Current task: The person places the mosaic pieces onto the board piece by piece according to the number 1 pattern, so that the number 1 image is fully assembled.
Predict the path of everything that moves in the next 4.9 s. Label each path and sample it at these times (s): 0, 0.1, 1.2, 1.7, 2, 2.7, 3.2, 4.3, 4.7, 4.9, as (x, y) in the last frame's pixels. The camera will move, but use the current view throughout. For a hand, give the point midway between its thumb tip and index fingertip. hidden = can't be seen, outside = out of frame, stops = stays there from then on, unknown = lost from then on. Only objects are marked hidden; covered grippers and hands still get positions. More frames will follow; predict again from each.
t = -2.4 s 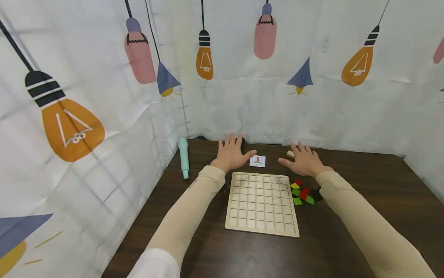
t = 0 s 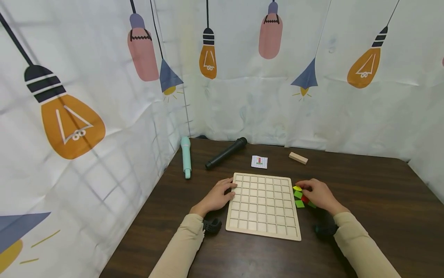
yellow mosaic tile: (298, 188) (298, 188) (301, 186) (291, 186) (282, 188) (280, 190) (279, 191) (271, 187) (262, 186) (259, 185)
right hand: (295, 189) (294, 190) (294, 189) (284, 188) (274, 189) (272, 194) (270, 194) (267, 190) (257, 189) (254, 189)

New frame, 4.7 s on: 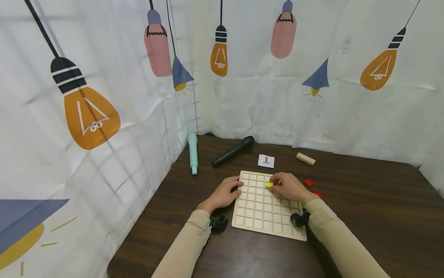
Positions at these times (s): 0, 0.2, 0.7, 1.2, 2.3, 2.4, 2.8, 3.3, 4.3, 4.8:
right hand: (264, 188) (261, 187) (256, 187) (255, 187) (260, 186) (262, 186) (281, 187) (301, 194) (316, 196) (316, 196)

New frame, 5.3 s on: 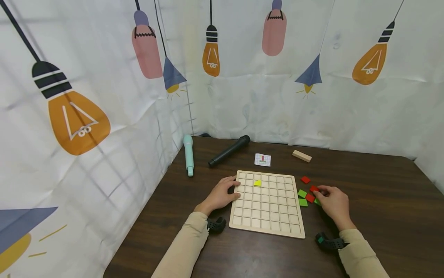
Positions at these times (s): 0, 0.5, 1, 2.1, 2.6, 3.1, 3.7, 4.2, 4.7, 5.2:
red square mosaic tile: (314, 188) (314, 187) (308, 185) (279, 184) (273, 181) (267, 182) stops
right hand: (313, 193) (313, 191) (306, 188) (276, 187) (270, 184) (263, 184) (261, 185) (261, 185) (260, 186) (266, 184)

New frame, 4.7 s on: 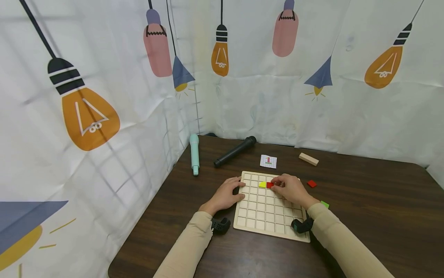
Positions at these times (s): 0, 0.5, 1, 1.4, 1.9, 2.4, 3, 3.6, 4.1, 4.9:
red square mosaic tile: (312, 184) (312, 184) (312, 184) (312, 184) (312, 183) (311, 182) (312, 182) (312, 182) (306, 181) (282, 186)
right hand: (266, 188) (272, 186) (289, 180) (299, 180) (308, 182) (309, 183) (309, 185) (307, 184) (301, 182) (277, 189)

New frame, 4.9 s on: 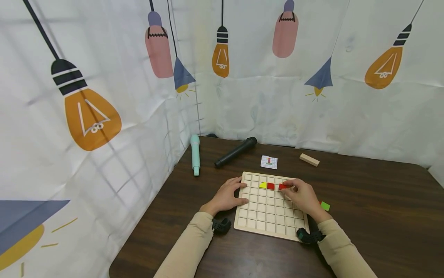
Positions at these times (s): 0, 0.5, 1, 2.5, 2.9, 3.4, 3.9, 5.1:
red square mosaic tile: (282, 186) (274, 189) (272, 192) stops
right hand: (277, 189) (269, 192) (266, 194) (268, 193) (282, 195) (303, 196) (316, 198) (313, 205)

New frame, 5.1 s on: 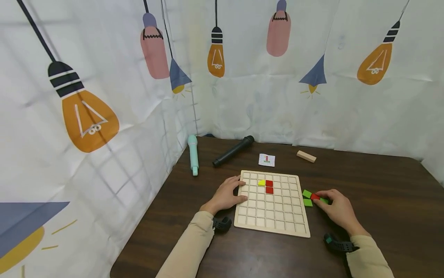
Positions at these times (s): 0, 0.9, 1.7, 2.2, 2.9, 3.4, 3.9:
red square mosaic tile: (315, 197) (307, 192) (284, 197) (278, 198) (272, 197) stops
right hand: (311, 200) (303, 195) (278, 199) (272, 200) (266, 199) stops

